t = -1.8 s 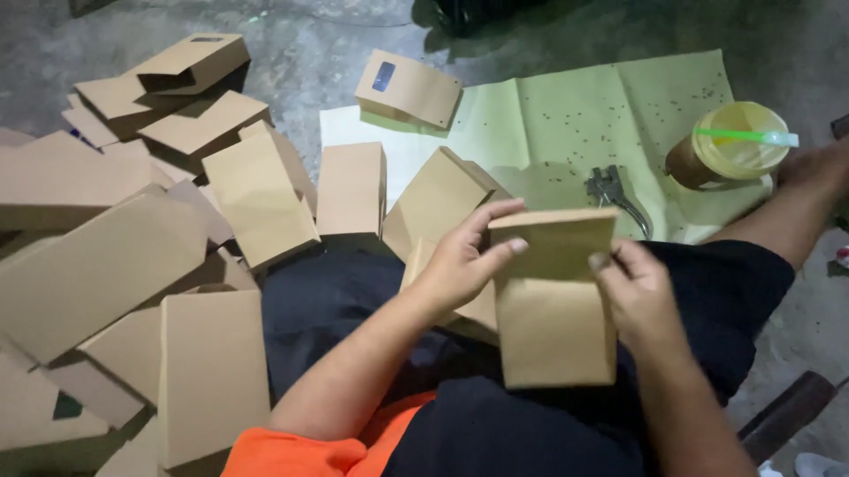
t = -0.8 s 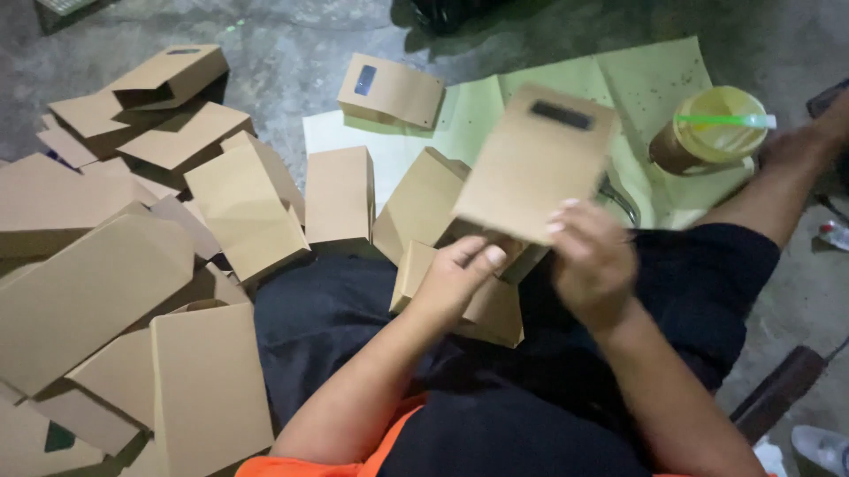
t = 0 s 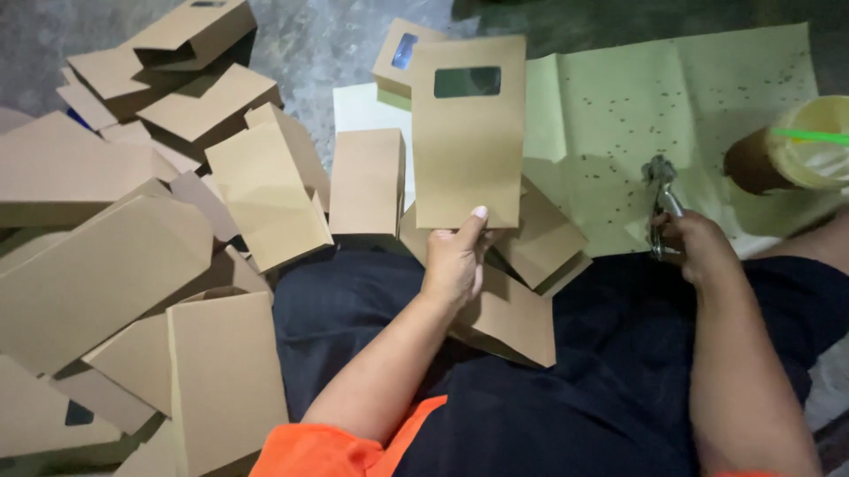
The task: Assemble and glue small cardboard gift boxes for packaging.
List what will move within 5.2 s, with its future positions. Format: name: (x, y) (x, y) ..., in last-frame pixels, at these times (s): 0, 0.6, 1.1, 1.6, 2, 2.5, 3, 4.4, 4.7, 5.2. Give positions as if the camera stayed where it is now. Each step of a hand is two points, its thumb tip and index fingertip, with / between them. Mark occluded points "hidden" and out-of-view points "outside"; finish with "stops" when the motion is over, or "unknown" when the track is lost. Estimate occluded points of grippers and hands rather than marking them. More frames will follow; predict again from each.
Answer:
metal hole punch pliers: (663, 201) (513, 256) (499, 257) (498, 254) (500, 254) (508, 260) (528, 269) (608, 281) (562, 303) (557, 303)
brown cardboard window box: (467, 133) (402, 133) (409, 130) (416, 139) (419, 139) (444, 142) (472, 148) (521, 123) (561, 136) (597, 148)
left hand: (487, 209)/(479, 199) (447, 200)/(429, 186) (459, 213)/(447, 207) (458, 210)/(442, 196) (457, 217)/(438, 202) (478, 223)/(456, 210) (499, 235)/(493, 279) (499, 214)/(485, 197) (524, 231)/(512, 209) (539, 243)/(537, 223)
right hand: (659, 228)/(660, 215) (501, 293)/(513, 265) (482, 292)/(499, 259) (484, 289)/(493, 255) (487, 285)/(492, 264) (489, 287)/(503, 267) (510, 300)/(513, 275) (579, 325)/(589, 284) (548, 340)/(562, 287) (539, 340)/(554, 291)

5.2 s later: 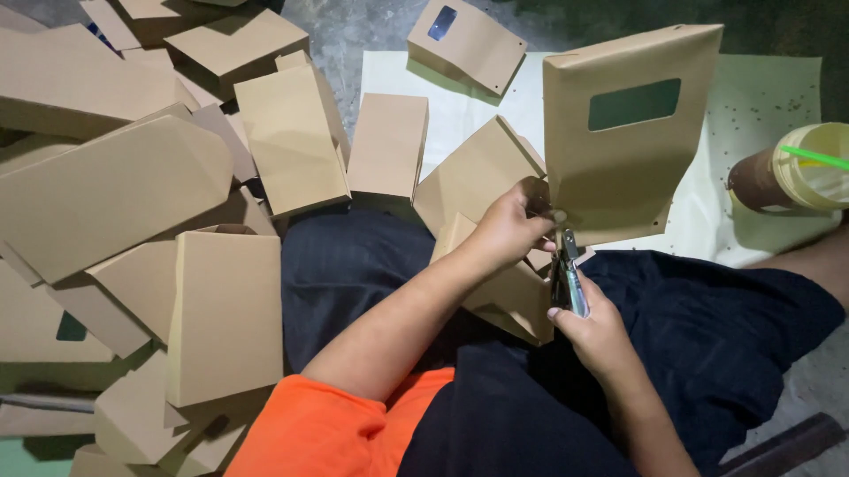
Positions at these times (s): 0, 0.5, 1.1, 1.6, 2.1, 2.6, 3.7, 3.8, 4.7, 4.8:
metal hole punch pliers: (569, 272) (565, 282) (584, 243) (610, 209) (654, 185) hidden (710, 260) (710, 260) (661, 191) (625, 191)
brown cardboard window box: (621, 136) (622, 157) (673, 105) outside (527, 29) stops
brown cardboard window box: (475, 175) (475, 175) (475, 175) (475, 175) (503, 154) (637, 172) (692, 159) (589, 185) (457, 72) (455, 68)
left hand: (556, 217)/(556, 199) (574, 225)/(565, 219) (641, 139)/(612, 109) (597, 6)/(561, 20) (502, 149)/(498, 129) (595, 134)/(584, 124) (578, 239)/(577, 255) (566, 222)/(566, 220) (492, 161)/(484, 160) (496, 163)/(488, 161)
right hand: (542, 311)/(560, 269) (546, 316)/(547, 291) (570, 295)/(568, 257) (596, 272)/(608, 237) (626, 220)/(671, 199) (677, 154)/(685, 138) (679, 237)/(657, 221) (579, 253)/(575, 238) (635, 232)/(630, 211) (598, 243)/(597, 215)

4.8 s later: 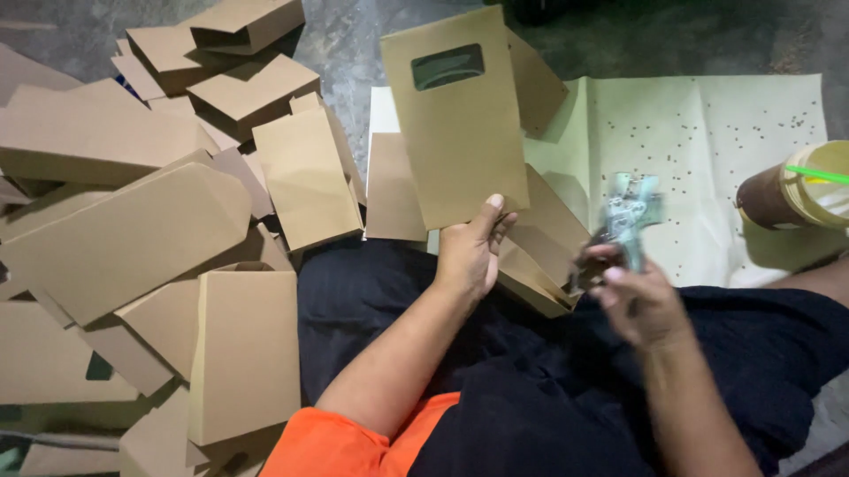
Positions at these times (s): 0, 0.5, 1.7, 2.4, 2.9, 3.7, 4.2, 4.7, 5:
metal hole punch pliers: (624, 232) (522, 262) (523, 259) (628, 291) (619, 297) (567, 296) (566, 296) (588, 322) (636, 371)
brown cardboard window box: (456, 119) (414, 127) (435, 146) (572, 172) (574, 183) (595, 158) (598, 162) (613, 210) (680, 264)
left hand: (500, 198)/(493, 195) (483, 203)/(473, 193) (503, 223)/(485, 198) (549, 244)/(538, 229) (521, 258)/(528, 238) (550, 243)/(545, 231) (551, 244)/(546, 231) (583, 253)/(553, 203) (642, 286)/(609, 211)
right hand: (604, 273)/(602, 246) (505, 297)/(510, 257) (505, 292)/(515, 261) (596, 308)/(610, 277) (593, 331)/(607, 280) (565, 344)/(563, 303) (563, 339)/(563, 316) (569, 353)/(579, 323) (606, 388)/(618, 367)

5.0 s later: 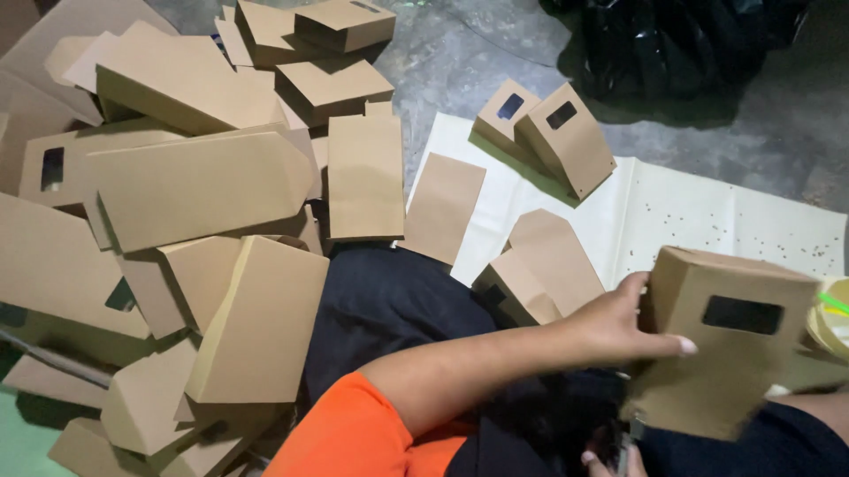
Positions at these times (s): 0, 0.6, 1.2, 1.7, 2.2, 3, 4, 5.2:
metal hole punch pliers: (622, 444) (692, 310) (664, 317) (680, 348) (680, 348) (680, 348) (659, 318) (544, 328)
brown cardboard window box: (716, 342) (670, 115) (534, 108) (451, 103) stops
brown cardboard window box: (442, 208) (442, 208) (450, 203) (571, 250) (578, 429) (745, 320) (507, 202) (500, 202)
left hand: (689, 350)/(653, 278) (614, 73)/(585, 96) (481, 193)/(470, 165) (476, 184)/(514, 163) (564, 353)/(563, 369) (584, 326)/(619, 310) (518, 271)/(505, 262) (536, 288)/(523, 261)
right hand: (588, 454)/(603, 436) (674, 345)/(682, 327) (661, 332)/(684, 321) (581, 337)/(682, 270) (627, 402)/(634, 367) (760, 380)/(754, 384) (646, 338)/(667, 326) (516, 360)/(533, 327)

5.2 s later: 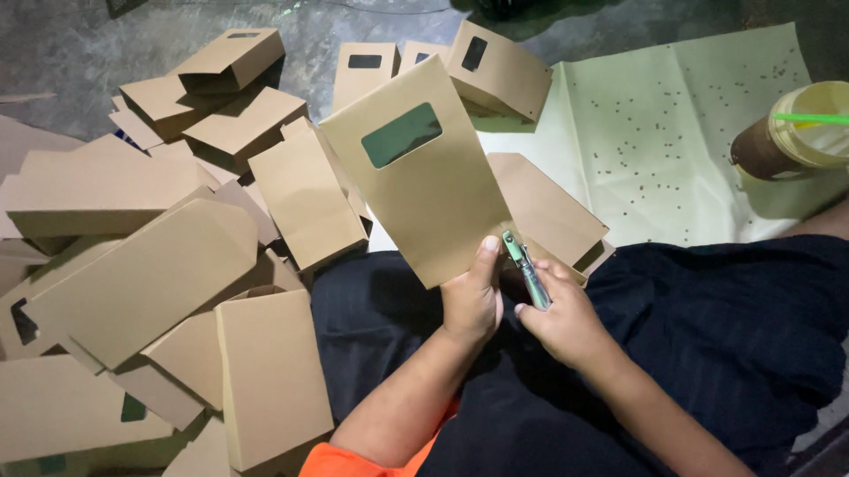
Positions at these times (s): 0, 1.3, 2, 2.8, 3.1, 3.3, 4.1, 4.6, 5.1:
metal hole punch pliers: (525, 269) (609, 293) (579, 319) (566, 311) (566, 316) (582, 334) (626, 243) (664, 190) (653, 201)
brown cardboard window box: (419, 172) (523, 196) (546, 178) (558, 189) (563, 197) (574, 223) (619, 106) (466, 12) (395, 79)
left hand: (497, 236)/(475, 216) (514, 272)/(508, 249) (533, 254)/(532, 236) (538, 262)/(534, 255) (542, 266)/(540, 263) (552, 234)/(509, 190) (588, 101)/(563, 84) (413, 6)/(405, 24) (317, 148)/(266, 121)
right hand: (514, 309)/(520, 271) (603, 328)/(605, 290) (585, 361)/(580, 309) (569, 355)/(567, 306) (554, 355)/(553, 322) (564, 366)/(563, 347) (623, 294)/(612, 247) (650, 223)/(677, 183) (644, 219)/(683, 196)

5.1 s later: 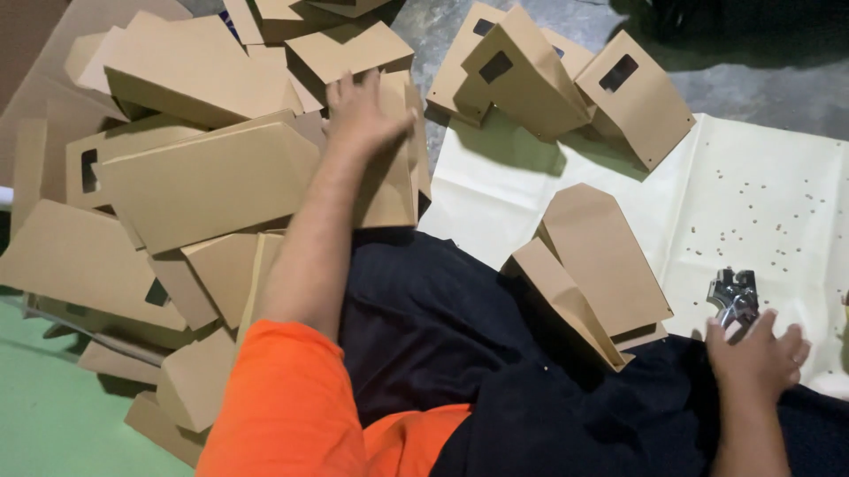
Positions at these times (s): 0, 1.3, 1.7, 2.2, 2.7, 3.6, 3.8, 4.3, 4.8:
metal hole punch pliers: (734, 305) (748, 312) (748, 312) (748, 312) (748, 312) (748, 312) (748, 312) (754, 302) (629, 329)
brown cardboard window box: (525, 74) (499, 122) (543, 19) (541, 64) stops
brown cardboard window box: (378, 156) outside outside (628, 403) (592, 454) (669, 241) (589, 174) (513, 155) (529, 140)
left hand: (415, 117)/(375, 68) (477, 127)/(456, 143) (562, 61)/(526, 54) (641, 354)/(638, 356) (598, 395)/(636, 386) (627, 336)/(628, 294) (582, 278)/(574, 251) (526, 242)/(520, 230) (566, 258)/(549, 226)
right hand: (716, 320)/(771, 314) outside (837, 368)/outside (737, 410)/(730, 375) (704, 460)/(700, 424) (659, 392)/(674, 375) (751, 320)/(802, 314) (744, 329)/(747, 323) (595, 375)/(608, 333)

